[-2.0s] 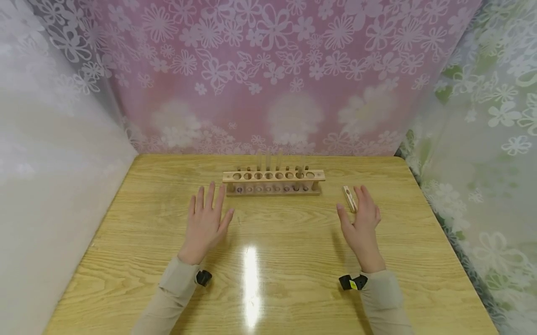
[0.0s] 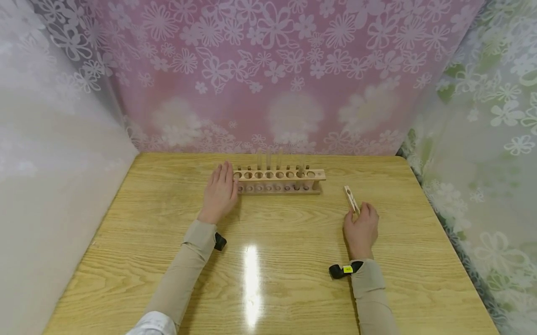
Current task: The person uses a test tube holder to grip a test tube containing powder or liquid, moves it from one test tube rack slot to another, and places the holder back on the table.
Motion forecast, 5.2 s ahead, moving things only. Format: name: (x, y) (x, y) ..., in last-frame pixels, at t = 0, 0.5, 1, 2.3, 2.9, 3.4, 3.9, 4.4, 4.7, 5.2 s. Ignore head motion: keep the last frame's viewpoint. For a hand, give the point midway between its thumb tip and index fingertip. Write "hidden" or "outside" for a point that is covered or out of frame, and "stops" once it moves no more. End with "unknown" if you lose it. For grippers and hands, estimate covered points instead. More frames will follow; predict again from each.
wooden test tube holder: (352, 200) (350, 200) (350, 200) (345, 196) (345, 186) (342, 180) (339, 174) (338, 171) (338, 170) (335, 164)
right hand: (362, 207) (359, 210) (360, 209) (353, 204) (352, 193) (351, 187) (349, 182) (346, 179) (345, 177) (344, 172)

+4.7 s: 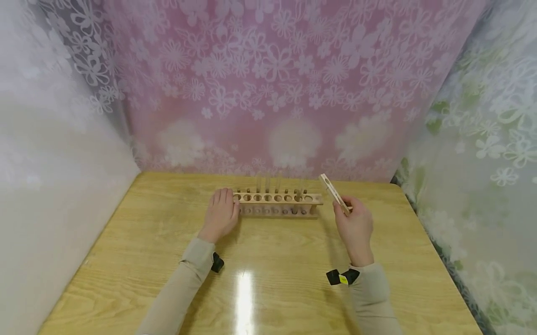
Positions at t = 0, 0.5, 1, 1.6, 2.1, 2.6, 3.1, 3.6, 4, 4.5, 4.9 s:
wooden test tube holder: (334, 192) (332, 186) (330, 184) (325, 179) (320, 179) (315, 181) (312, 183) (310, 186) (308, 188) stops
right hand: (342, 199) (340, 194) (339, 192) (335, 185) (331, 185) (326, 187) (323, 188) (321, 190) (320, 193) stops

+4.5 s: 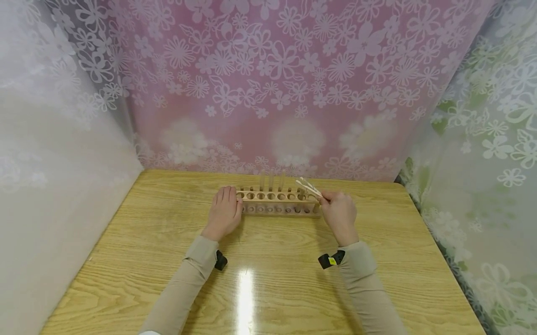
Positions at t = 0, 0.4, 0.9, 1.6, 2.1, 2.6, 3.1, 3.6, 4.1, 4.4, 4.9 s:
wooden test tube holder: (312, 189) (313, 191) (313, 191) (318, 188) (321, 185) (323, 181) (329, 177) (333, 178) (330, 181) (329, 183) (325, 187)
glass test tube with brownish contents: (301, 194) (302, 194) (302, 195) (304, 192) (306, 190) (307, 188) (312, 184) (317, 185) (315, 187) (314, 189) (312, 193)
right hand: (323, 194) (322, 196) (324, 196) (328, 194) (332, 191) (334, 188) (339, 184) (343, 185) (341, 187) (339, 188) (335, 193)

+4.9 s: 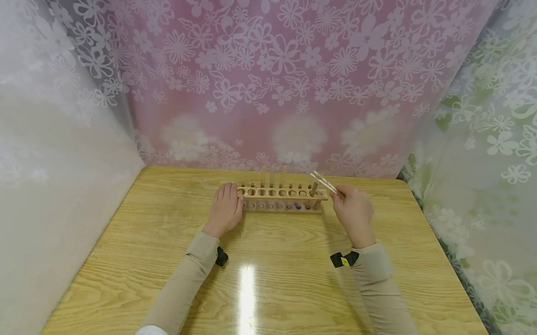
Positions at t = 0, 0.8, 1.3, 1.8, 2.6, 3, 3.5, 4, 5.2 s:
wooden test tube holder: (326, 184) (324, 189) (324, 189) (324, 187) (326, 184) (327, 181) (332, 180) (337, 181) (348, 187)
right hand: (337, 190) (334, 195) (334, 195) (335, 194) (337, 190) (339, 187) (340, 187) (347, 187) (356, 192)

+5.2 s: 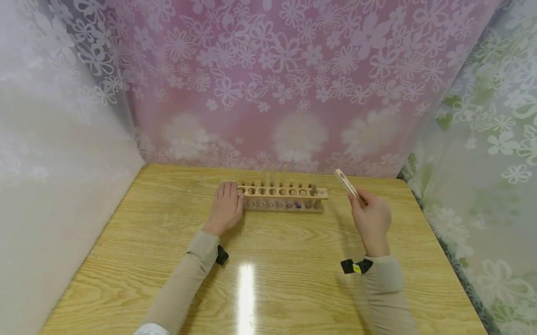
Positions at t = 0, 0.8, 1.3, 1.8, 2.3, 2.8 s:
wooden test tube holder: (349, 186) (357, 197) (358, 205) (354, 213) (354, 219) (355, 220)
right hand: (357, 192) (364, 203) (365, 212) (361, 219) (360, 225) (361, 226)

